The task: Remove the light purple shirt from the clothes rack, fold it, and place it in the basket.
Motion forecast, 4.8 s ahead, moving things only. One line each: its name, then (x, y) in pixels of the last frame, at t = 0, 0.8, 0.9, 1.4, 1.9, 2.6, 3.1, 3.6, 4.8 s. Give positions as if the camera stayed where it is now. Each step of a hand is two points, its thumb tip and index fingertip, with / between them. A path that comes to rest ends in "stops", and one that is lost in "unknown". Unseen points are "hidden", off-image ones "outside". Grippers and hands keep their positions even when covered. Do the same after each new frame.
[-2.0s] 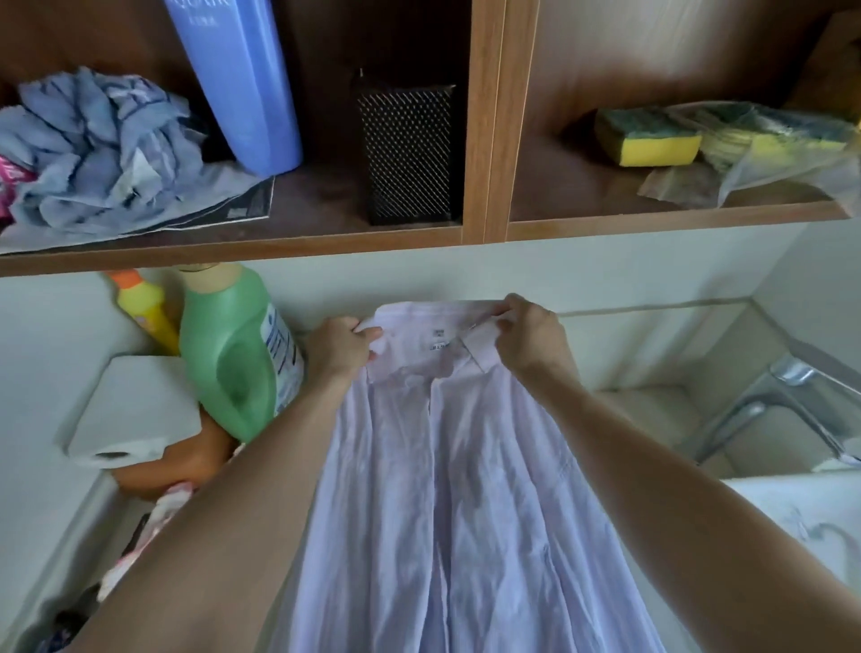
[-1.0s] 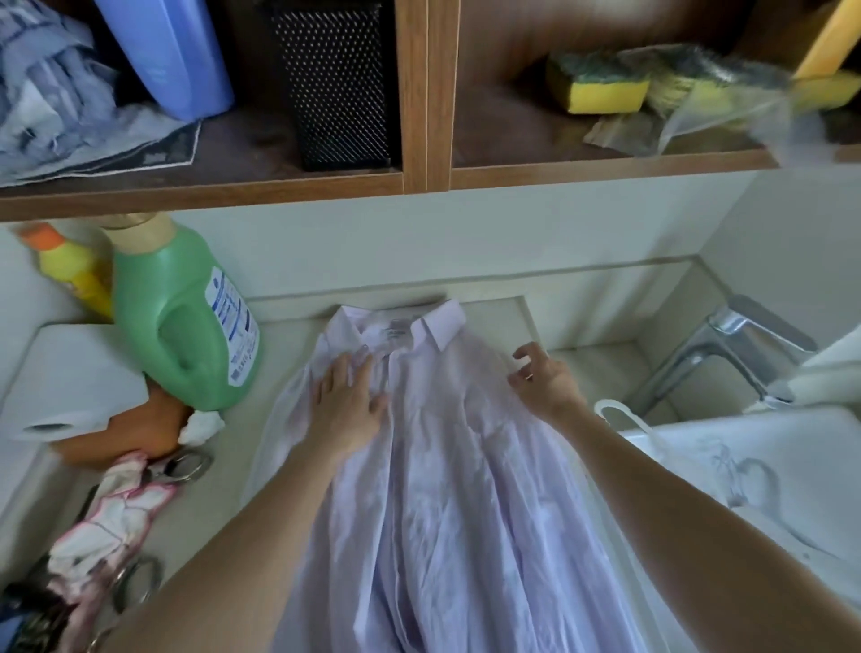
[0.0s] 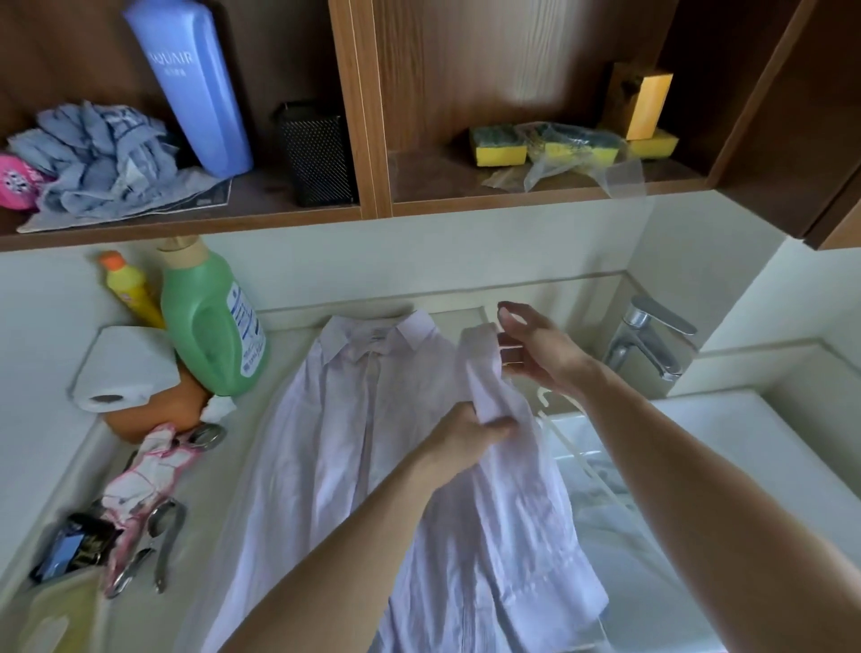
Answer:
light purple shirt: (410, 491) (400, 501) (404, 498) (410, 487) (411, 483) (405, 485) (401, 493) (403, 501) (391, 496)
left hand: (520, 422)/(513, 421) (406, 340)/(430, 371) (392, 346)/(412, 370) (345, 364)/(375, 399) (375, 406)/(360, 419) (296, 410)/(304, 413) (292, 389)/(294, 399) (305, 415)/(279, 411) (295, 426)/(301, 439)
right hand: (498, 317)/(495, 310) (507, 342)/(493, 330) (526, 335)/(514, 325) (563, 364)/(539, 358) (556, 375)/(532, 362) (539, 388)/(518, 368) (556, 391)/(526, 362) (514, 385)/(502, 382) (470, 397)/(478, 380)

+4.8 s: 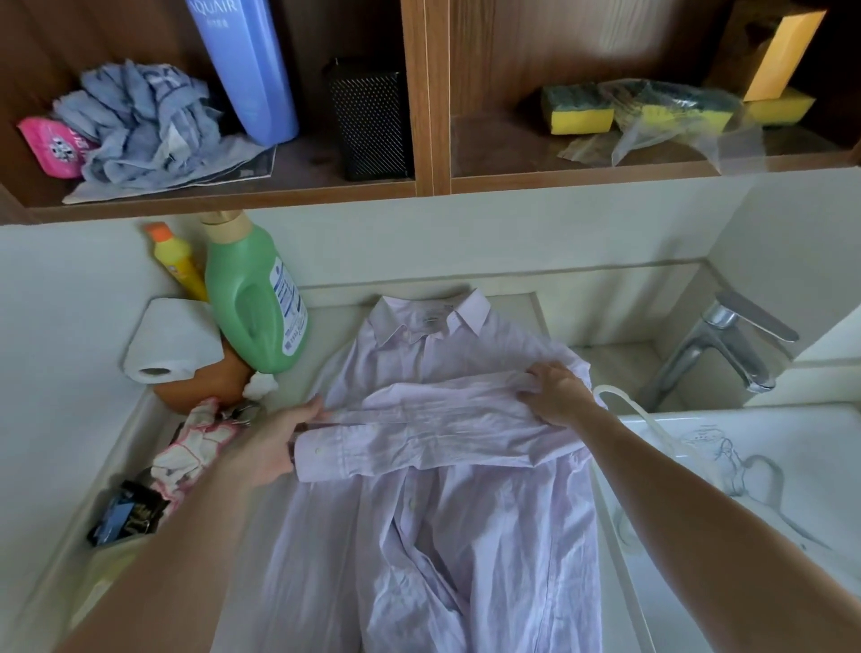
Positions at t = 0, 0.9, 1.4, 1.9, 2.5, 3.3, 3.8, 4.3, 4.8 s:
light purple shirt: (430, 491) (437, 503) (439, 513) (409, 567) (393, 631) outside outside stops
left hand: (335, 414)/(340, 425) (376, 489)/(368, 450) (371, 492)/(344, 462) outside/(417, 642) outside outside outside outside outside
right hand: (519, 393)/(528, 374) (508, 445)/(503, 413) (490, 421)/(487, 387) (423, 643)/outside outside (551, 652)/outside outside outside outside

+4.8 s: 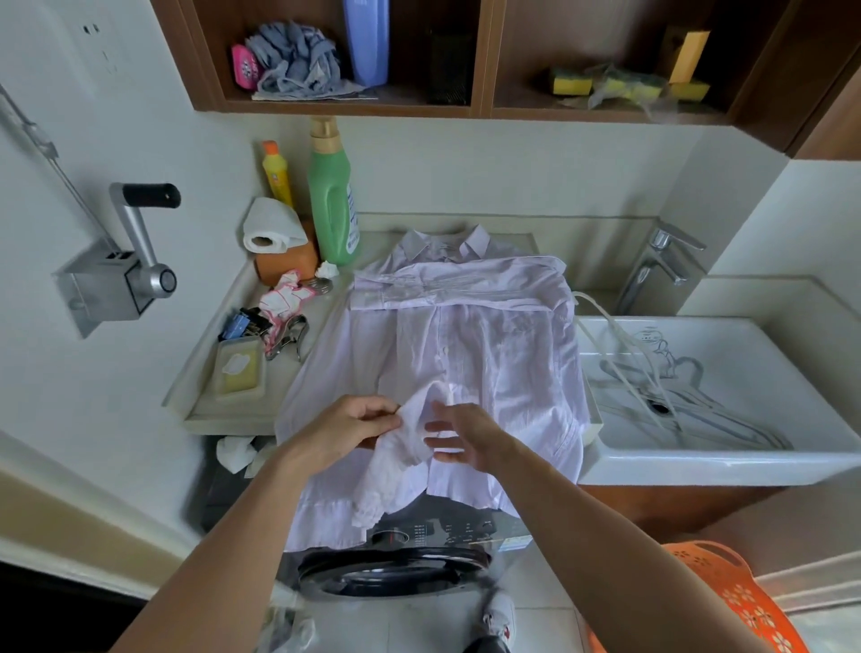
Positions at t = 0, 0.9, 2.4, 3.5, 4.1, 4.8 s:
light purple shirt: (437, 370) (439, 374) (468, 334) (474, 304) (481, 325) (471, 329)
left hand: (399, 420)/(409, 424) (390, 420)/(396, 421) (333, 273)/(356, 247) (402, 219)/(381, 219) (424, 272)/(406, 253) (393, 301)/(396, 287)
right hand: (431, 405)/(426, 418) (440, 371)/(448, 377) (368, 282)/(372, 256) (547, 173)/(510, 198) (552, 254)/(556, 263) (566, 263)/(563, 255)

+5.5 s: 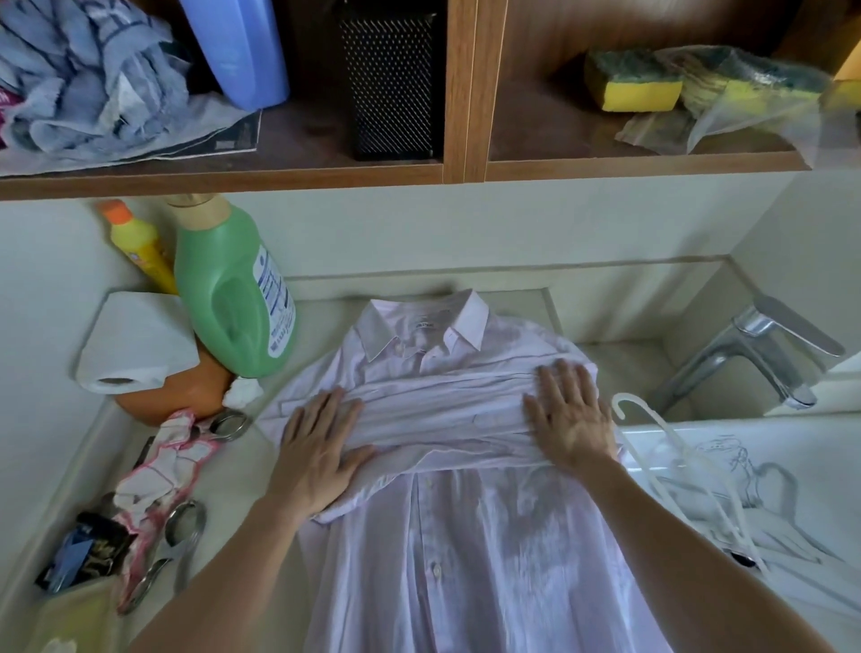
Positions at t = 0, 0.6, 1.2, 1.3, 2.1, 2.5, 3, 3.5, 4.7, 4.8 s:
light purple shirt: (457, 478) (456, 458) (458, 464) (461, 480) (465, 518) (477, 529) (458, 522) (452, 438) (467, 423) (465, 437)
left hand: (368, 444)/(355, 407) (364, 347)/(349, 324) (347, 326)/(354, 323) (351, 324)/(352, 334) (363, 444)/(327, 431) (346, 436)/(290, 380) (416, 493)/(390, 412) (403, 389)/(382, 335) (315, 312)/(304, 311) (317, 348)/(309, 336)
right hand: (530, 396)/(546, 365) (464, 304)/(481, 282) (511, 264)/(510, 298) (510, 293)/(524, 317) (539, 383)/(559, 386) (588, 392)/(584, 386) (508, 417)/(517, 382) (492, 339)/(497, 317) (571, 287)/(563, 272) (579, 318)/(567, 302)

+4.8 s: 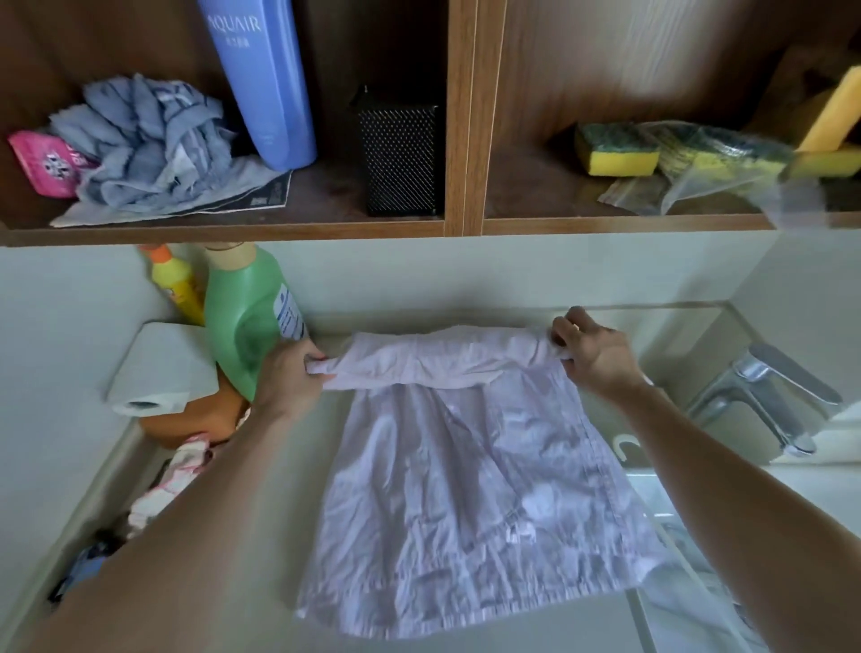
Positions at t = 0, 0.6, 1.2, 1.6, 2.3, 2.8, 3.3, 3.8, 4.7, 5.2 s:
light purple shirt: (464, 471) (470, 477) (467, 476) (466, 482) (461, 488) (467, 385) (475, 455) (463, 451) (477, 459) (459, 477)
left hand: (327, 379)/(320, 368) (343, 426)/(312, 415) (307, 414)/(311, 422) (388, 438)/(371, 409) (364, 418)/(349, 389) (336, 368)/(330, 366) (333, 441)/(336, 454) (337, 407)/(336, 435) (420, 443)/(387, 398) (388, 484)/(334, 432)
right hand: (576, 358)/(564, 343) (580, 406)/(607, 387) (600, 399)/(608, 402) (528, 411)/(535, 383) (528, 390)/(530, 360) (560, 329)/(561, 323) (552, 427)/(551, 440) (567, 408)/(596, 396) (474, 437)/(473, 406) (494, 455)/(512, 413)

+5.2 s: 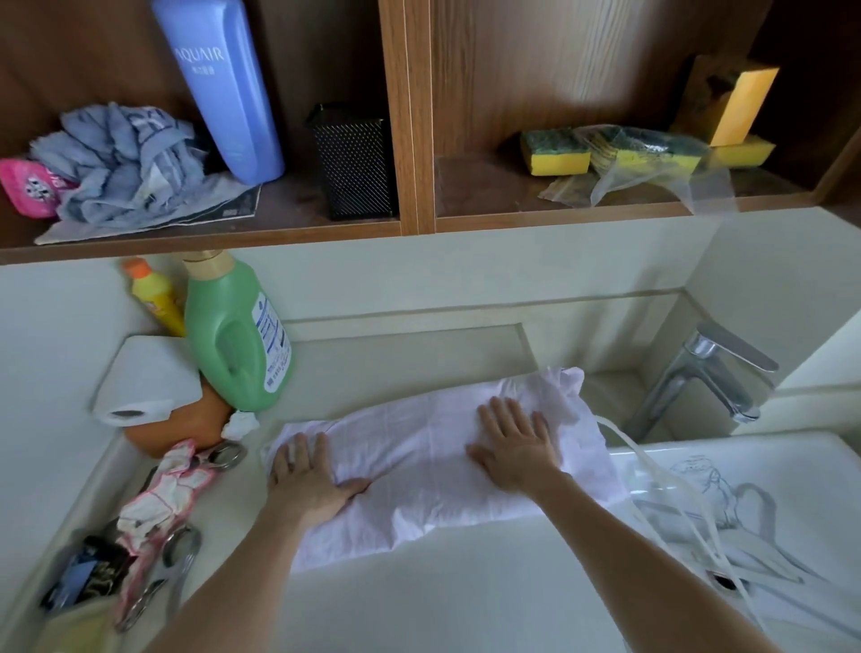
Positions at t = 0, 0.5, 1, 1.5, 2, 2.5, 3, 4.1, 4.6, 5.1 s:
light purple shirt: (437, 464) (400, 539) (423, 556) (429, 555) (463, 522) (521, 624) outside outside outside outside
left hand: (369, 475)/(316, 431) (364, 536)/(318, 548) (395, 513)/(390, 458) (408, 485)/(413, 426) (461, 466)/(469, 416) (490, 577)/(480, 540) outside outside outside outside
right hand: (468, 441)/(485, 402) (416, 513)/(418, 456) (452, 522)/(480, 454) (477, 460)/(479, 437) (493, 458)/(486, 439) (581, 542)/(590, 512) outside outside outside outside

